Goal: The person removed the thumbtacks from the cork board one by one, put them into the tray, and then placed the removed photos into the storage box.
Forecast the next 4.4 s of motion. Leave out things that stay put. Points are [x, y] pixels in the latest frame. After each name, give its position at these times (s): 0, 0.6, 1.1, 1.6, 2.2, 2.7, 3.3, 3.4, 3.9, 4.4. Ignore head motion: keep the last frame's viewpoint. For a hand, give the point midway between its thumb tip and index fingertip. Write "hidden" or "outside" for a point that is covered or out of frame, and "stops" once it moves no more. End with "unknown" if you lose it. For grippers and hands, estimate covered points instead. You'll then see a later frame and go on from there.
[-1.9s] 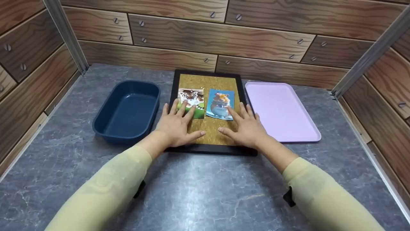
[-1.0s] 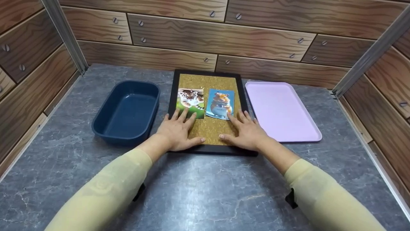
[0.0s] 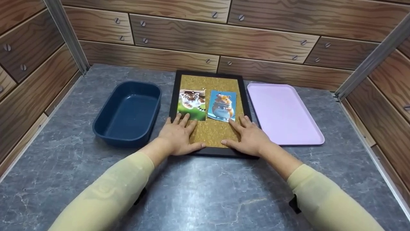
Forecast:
black-framed cork board: [210, 112] [210, 112] [211, 115] [212, 119] [213, 121] [213, 125] [213, 129] [213, 129] [213, 131] [213, 133]

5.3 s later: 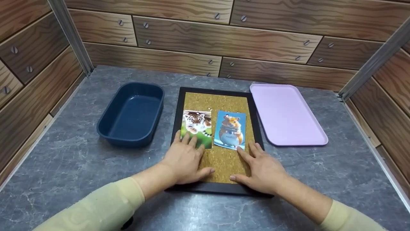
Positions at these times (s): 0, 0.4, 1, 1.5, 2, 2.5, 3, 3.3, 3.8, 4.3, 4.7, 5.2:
left hand: [216, 157] [227, 145] [233, 146] [235, 150] stops

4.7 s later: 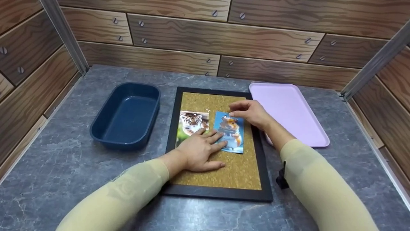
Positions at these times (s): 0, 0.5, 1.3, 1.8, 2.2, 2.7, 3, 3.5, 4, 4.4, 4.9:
right hand: [235, 114] [234, 116] [232, 119] stops

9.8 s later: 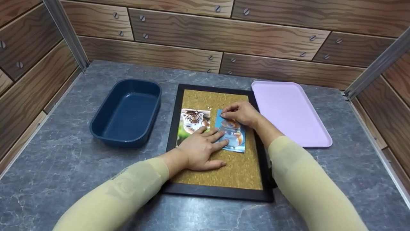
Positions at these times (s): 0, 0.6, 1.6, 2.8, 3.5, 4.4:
small metal thumbtack: [221, 115] [220, 115] [220, 115] [231, 105] [258, 101] [277, 106]
right hand: [227, 118] [227, 118] [226, 119] [237, 110] [263, 107] [281, 111]

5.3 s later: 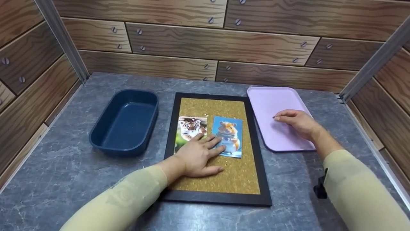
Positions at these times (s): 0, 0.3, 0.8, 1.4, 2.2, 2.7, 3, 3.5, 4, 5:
small metal thumbtack: [274, 117] [273, 119] [271, 123] [271, 126] stops
right hand: [278, 122] [278, 124] [276, 127] [276, 128] [275, 128] [275, 129] [275, 128] [276, 125] [277, 119] [260, 111]

